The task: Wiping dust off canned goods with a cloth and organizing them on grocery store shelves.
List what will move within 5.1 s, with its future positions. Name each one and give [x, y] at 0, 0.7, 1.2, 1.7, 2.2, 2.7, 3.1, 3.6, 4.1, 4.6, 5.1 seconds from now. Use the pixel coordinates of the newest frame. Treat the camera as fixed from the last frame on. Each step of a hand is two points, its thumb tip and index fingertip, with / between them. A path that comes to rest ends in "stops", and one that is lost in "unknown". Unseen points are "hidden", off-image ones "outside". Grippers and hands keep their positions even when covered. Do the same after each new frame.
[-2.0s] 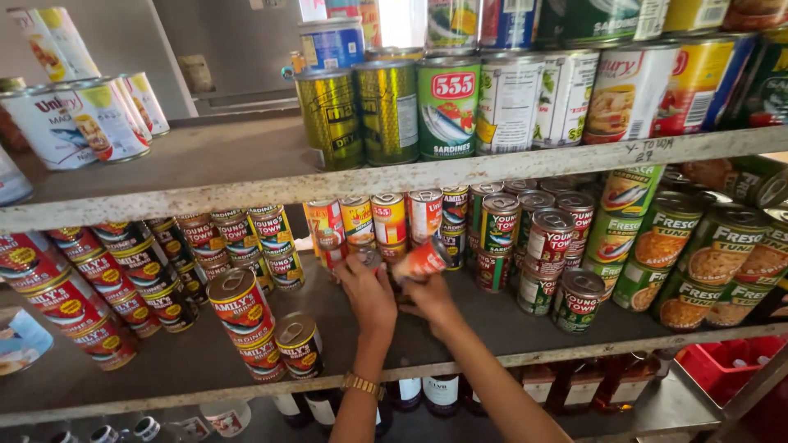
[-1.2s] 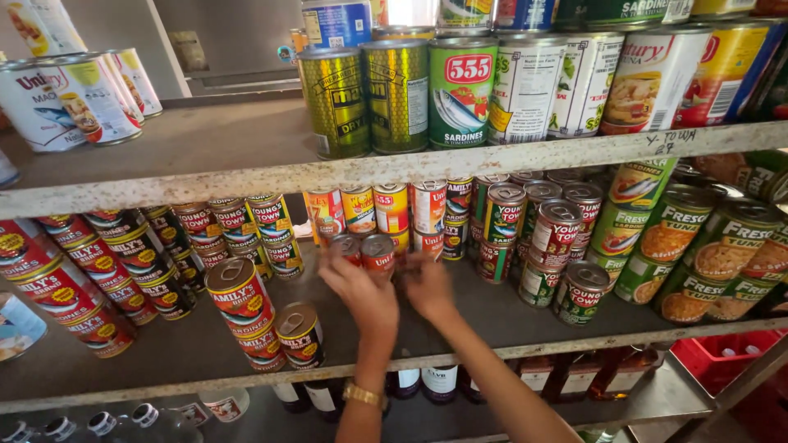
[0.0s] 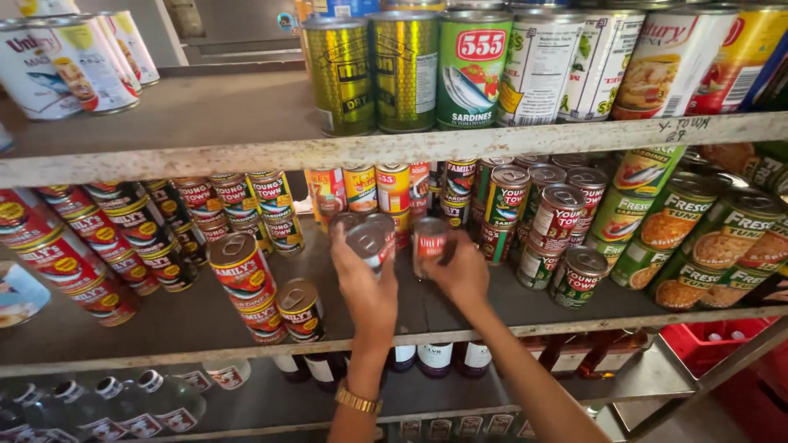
small red Uni-Pak can: [372, 241] [347, 260] stops
small red Uni-Pak can: [430, 246] [379, 259] stops
black Family's sardine can: [453, 212] [453, 212] [444, 224] [437, 234] [430, 243] [393, 295] [374, 298] [352, 302] stops
black Family's sardine can: [459, 177] [459, 177] [466, 156] [476, 167] [482, 230] [430, 306] [422, 305] [391, 303] stops
black Family's sardine can: hidden hidden hidden hidden hidden [450, 216] [450, 216] hidden hidden hidden [443, 267]
black Family's sardine can: hidden hidden hidden hidden hidden [452, 182] [452, 182] [438, 183] [444, 186] [453, 190] [509, 249]
left hand: [388, 252]/[338, 223] [410, 259]/[385, 221] [466, 196]/[447, 189] [462, 196]/[450, 182] [443, 256]/[427, 235] [403, 314]/[383, 276] [397, 303]/[379, 265] [456, 236]/[447, 206] [463, 214]/[439, 193] [456, 203]/[426, 189] [459, 276]/[424, 256]
right hand: [425, 260]/[445, 239] [426, 268]/[430, 241] [444, 179]/[458, 154] [442, 191]/[460, 163] [469, 239]/[497, 227] [426, 312]/[441, 272] [417, 315]/[411, 278] [447, 176]/[441, 153] [441, 169]/[440, 152] [446, 204]/[453, 182] [496, 258]/[523, 230]

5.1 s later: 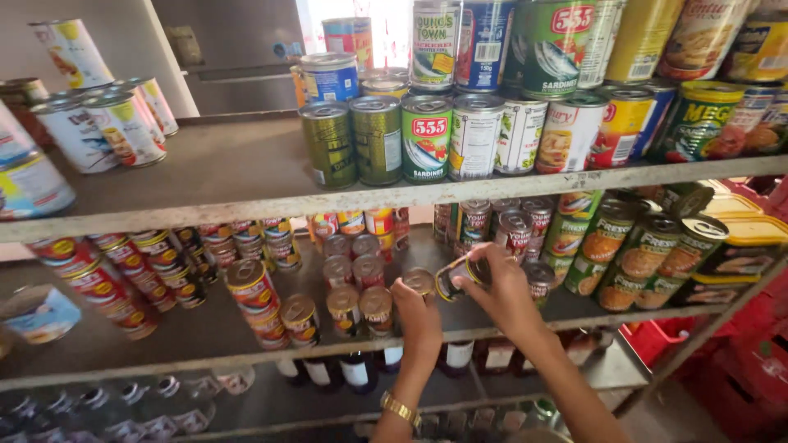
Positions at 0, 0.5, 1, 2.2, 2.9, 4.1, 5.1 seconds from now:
black Family's sardine can: [417, 288] [427, 326] stops
black Family's sardine can: [458, 277] [480, 421] outside outside outside outside outside
left hand: [432, 294]/[404, 278] outside/[454, 389] outside outside outside outside outside
right hand: [455, 281]/[475, 259] [467, 418]/[476, 391] outside outside outside outside outside

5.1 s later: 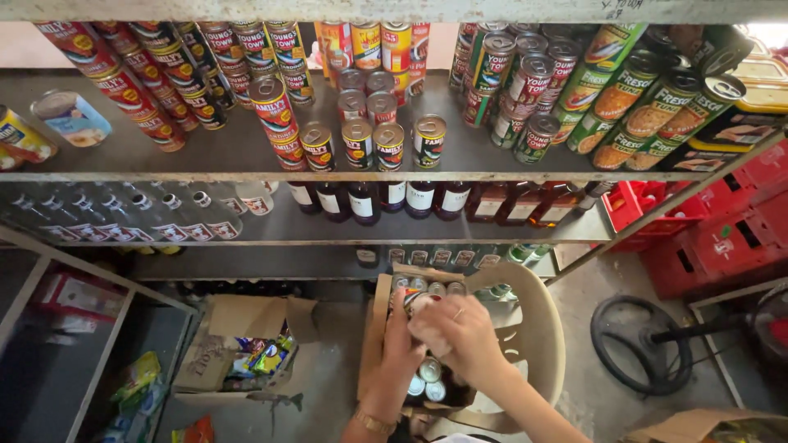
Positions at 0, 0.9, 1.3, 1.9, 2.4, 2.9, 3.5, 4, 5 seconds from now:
black Family's sardine can: [419, 308] [428, 308] [418, 285] [419, 296] [421, 294] [424, 291] [427, 286] [443, 290] [429, 291]
beige cloth: [433, 327] [453, 309] [497, 276] [429, 270] [417, 295] [465, 276] [469, 262] [463, 253] [457, 263]
left hand: [399, 297]/[420, 304] [407, 291]/[422, 290] [400, 277]/[408, 267] [404, 282]/[427, 269] [418, 288]/[426, 274] [411, 272]/[415, 268] [399, 268]/[428, 268] [450, 284]/[450, 276] [419, 277]/[435, 272]
right hand: [433, 332]/[427, 311] [452, 316]/[444, 293] [483, 290]/[486, 265] [432, 283]/[441, 251] [419, 311]/[440, 274] [453, 297]/[469, 269] [461, 277]/[466, 249] [472, 257]/[465, 245] [441, 287]/[470, 251]

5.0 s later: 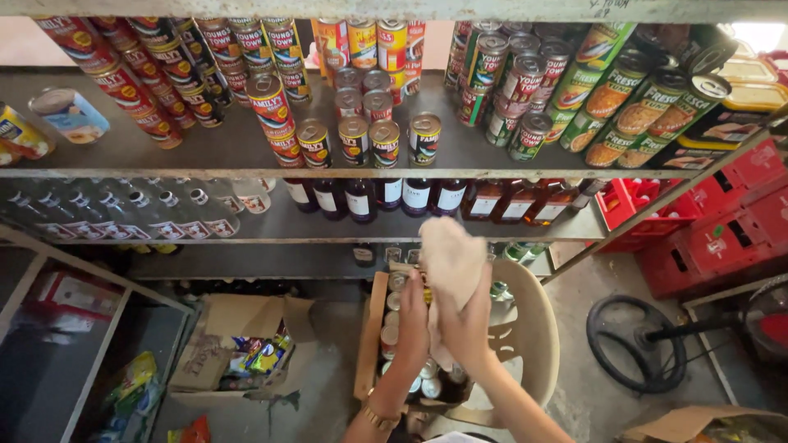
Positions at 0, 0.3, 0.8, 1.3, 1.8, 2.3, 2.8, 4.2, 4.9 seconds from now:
black Family's sardine can: [425, 293] [432, 297] [428, 296] [425, 299] [422, 302] [419, 306] [413, 321] [409, 307] [401, 342]
beige cloth: [452, 265] [471, 261] [467, 255] [433, 302] [438, 291] [490, 288] [428, 303] [438, 299] [426, 334]
left hand: [414, 279]/[431, 274] [420, 273]/[434, 265] [396, 273]/[427, 275] [456, 311]/[443, 282] [465, 318]/[451, 293] [429, 298]/[413, 281] [398, 289]/[419, 284] [409, 310]/[395, 283] [411, 347]/[407, 326]
right hand: [436, 289]/[465, 253] [468, 274]/[468, 251] [459, 272]/[471, 243] [456, 328]/[455, 274] [453, 309]/[450, 278] [498, 296]/[510, 254] [419, 313]/[407, 297] [440, 314]/[442, 288] [430, 330]/[426, 305]

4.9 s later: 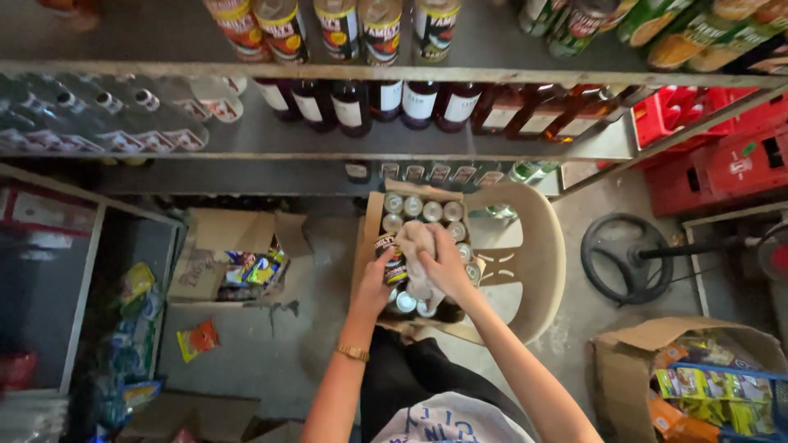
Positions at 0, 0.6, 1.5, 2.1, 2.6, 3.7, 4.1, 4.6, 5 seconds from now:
black Family's sardine can: [392, 260] [387, 271] [378, 132] outside outside outside stops
beige cloth: [419, 256] [415, 279] [409, 261] stops
red Family's sardine can: hidden hidden hidden hidden hidden hidden [451, 283] [456, 264] [463, 241]
left hand: [403, 269]/[398, 248] [398, 268]/[389, 259] [385, 155]/[361, 122] [238, 13]/outside [237, 12]/outside [441, 232]/[445, 229] [449, 279]/[448, 284] [458, 270]/[461, 283] [460, 263]/[463, 231]
right hand: [424, 254]/[420, 227] [412, 266]/[417, 267] [378, 164]/[379, 133] outside outside [448, 217]/[447, 210] [454, 289]/[458, 289] [457, 281]/[461, 285] [458, 248]/[478, 244]

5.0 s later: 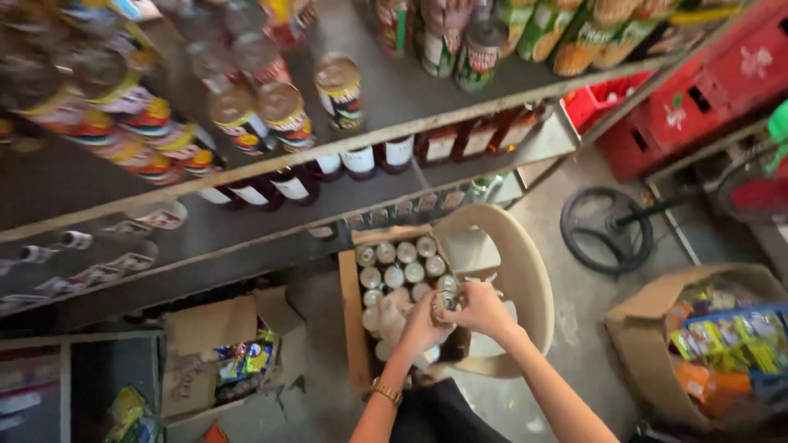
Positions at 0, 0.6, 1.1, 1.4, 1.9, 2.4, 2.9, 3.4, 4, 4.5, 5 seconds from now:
beige cloth: [396, 320] [403, 357] [365, 335] [419, 265] [421, 333] [422, 330] [415, 326] [402, 322] [425, 336] [425, 292] [365, 321]
red Family's sardine can: [446, 304] [365, 330] [364, 337] [363, 346] [370, 361] [369, 363] [359, 346] [346, 344] [356, 374] [349, 347] [339, 341]
left hand: [450, 326]/[443, 291] [350, 313]/[360, 309] [359, 294]/[353, 283] [396, 351]/[364, 311] [401, 370]/[368, 327] [398, 373]/[367, 332] [390, 362]/[351, 319] [372, 354]/[333, 321] [379, 386]/[348, 343] [367, 329]/[326, 312] [350, 350]/[311, 306]
right hand: [443, 315]/[461, 304] [393, 338]/[379, 320] [350, 336]/[346, 302] [404, 248]/[415, 216] [392, 350]/[385, 316] [419, 347]/[398, 325] [421, 345]/[391, 329] [401, 344]/[370, 331] [400, 343]/[367, 332] [408, 287]/[392, 269] [350, 329]/[333, 287]

